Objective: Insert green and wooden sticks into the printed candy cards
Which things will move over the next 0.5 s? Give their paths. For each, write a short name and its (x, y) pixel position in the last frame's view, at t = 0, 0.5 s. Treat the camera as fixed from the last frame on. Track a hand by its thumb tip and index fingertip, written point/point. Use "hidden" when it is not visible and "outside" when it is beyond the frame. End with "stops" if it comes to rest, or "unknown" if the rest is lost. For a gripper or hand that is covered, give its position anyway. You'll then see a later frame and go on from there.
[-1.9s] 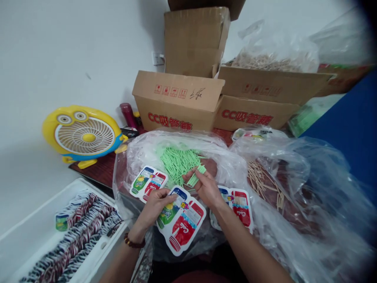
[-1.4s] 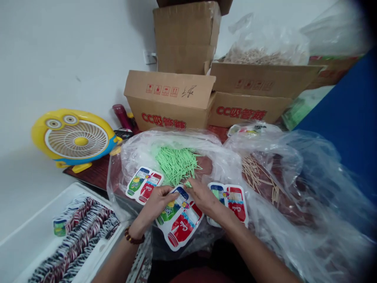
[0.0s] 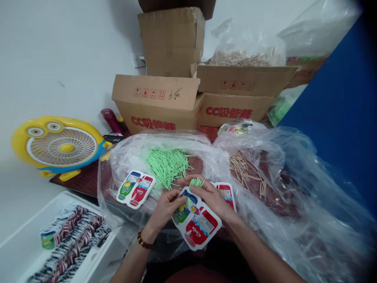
printed cola and lime candy card: (196, 219) (188, 206)
bunch of green sticks: (196, 183) (178, 194)
left hand: (187, 197)/(188, 200) (176, 190)/(180, 192)
right hand: (192, 185)/(187, 181) (178, 180)/(178, 184)

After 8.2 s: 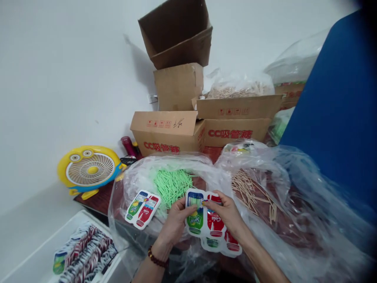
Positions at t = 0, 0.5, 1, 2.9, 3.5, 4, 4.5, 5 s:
printed cola and lime candy card: (205, 213) (198, 212) (200, 215) (179, 225) (199, 231) (203, 234) (207, 242) (213, 240)
bunch of green sticks: (196, 203) (188, 203) (190, 205) (174, 214) (194, 219) (196, 221) (200, 222) (207, 220)
single green stick: hidden hidden hidden hidden (200, 194) (205, 197) (210, 195) (216, 196)
left hand: (198, 204)/(199, 200) (194, 209)/(194, 202) (193, 211)/(193, 208) (171, 212)/(174, 219) (191, 216)/(194, 222) (193, 217)/(195, 224) (197, 215)/(194, 221) (202, 215)/(201, 219)

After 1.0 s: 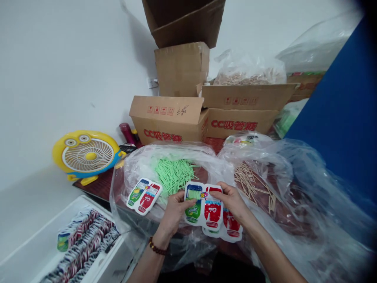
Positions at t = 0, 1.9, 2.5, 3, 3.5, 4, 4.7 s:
printed cola and lime candy card: (204, 204) (182, 213) (203, 219) (207, 222) (211, 230) (218, 228) (216, 218)
bunch of green sticks: (194, 194) (177, 203) (198, 208) (200, 210) (204, 211) (211, 209) (210, 204)
single green stick: hidden hidden (206, 184) (212, 187) (216, 186) (223, 186) hidden
left hand: (197, 200)/(197, 197) (174, 201)/(177, 208) (195, 206)/(198, 210) (197, 206)/(199, 213) (201, 204)/(198, 209) (207, 204)/(204, 208) (207, 199)/(205, 202)

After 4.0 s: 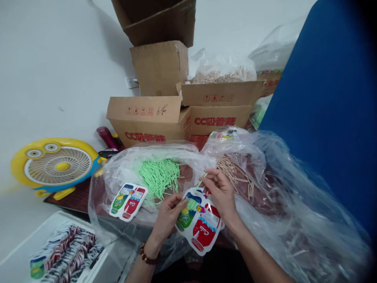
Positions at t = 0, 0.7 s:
printed cola and lime candy card: (199, 222) (196, 213)
right hand: (205, 177)/(207, 172) (199, 184)/(192, 187)

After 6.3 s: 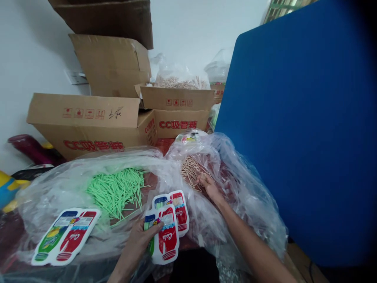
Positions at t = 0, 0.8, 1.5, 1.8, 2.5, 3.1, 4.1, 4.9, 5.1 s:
printed cola and lime candy card: (161, 234) (176, 229) (170, 232) (168, 225) (162, 215) (164, 214) (167, 211) (162, 219) (162, 219)
bunch of wooden sticks: hidden (199, 178) (184, 191) (178, 191) (169, 198) (170, 199) (175, 200) hidden hidden
left hand: (165, 222)/(165, 221) (177, 220)/(179, 218) (173, 219)/(175, 213) (171, 213)/(173, 207) (163, 207)/(160, 199) (163, 205)/(163, 198) (159, 207)/(156, 193) (91, 228)/(89, 217) (52, 235)/(52, 230)

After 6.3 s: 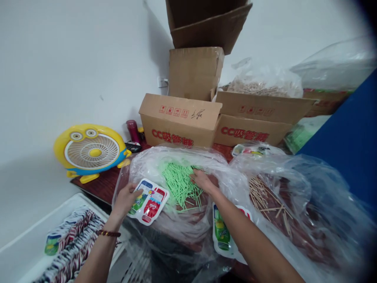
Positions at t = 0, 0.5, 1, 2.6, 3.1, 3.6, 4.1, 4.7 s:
printed cola and lime candy card: (148, 202) (145, 200) (146, 203) (177, 257) (176, 258) (179, 255) (194, 268) (199, 269)
bunch of green sticks: hidden (186, 191) (188, 197) (188, 199) (187, 201) (191, 197) (202, 203) (207, 206)
left hand: (144, 189)/(142, 188) (144, 189)/(143, 188) (142, 189)/(139, 189) (176, 230)/(173, 234) (175, 230)/(174, 233) (175, 228)/(175, 230) (189, 228)/(189, 231) (195, 230)/(193, 233)
right hand: (190, 176)/(189, 178) (184, 190)/(183, 190) (186, 191)/(185, 190) (181, 194)/(185, 194) (182, 198)/(190, 197) (189, 187)/(191, 189) (205, 193)/(204, 192) (210, 198)/(207, 195)

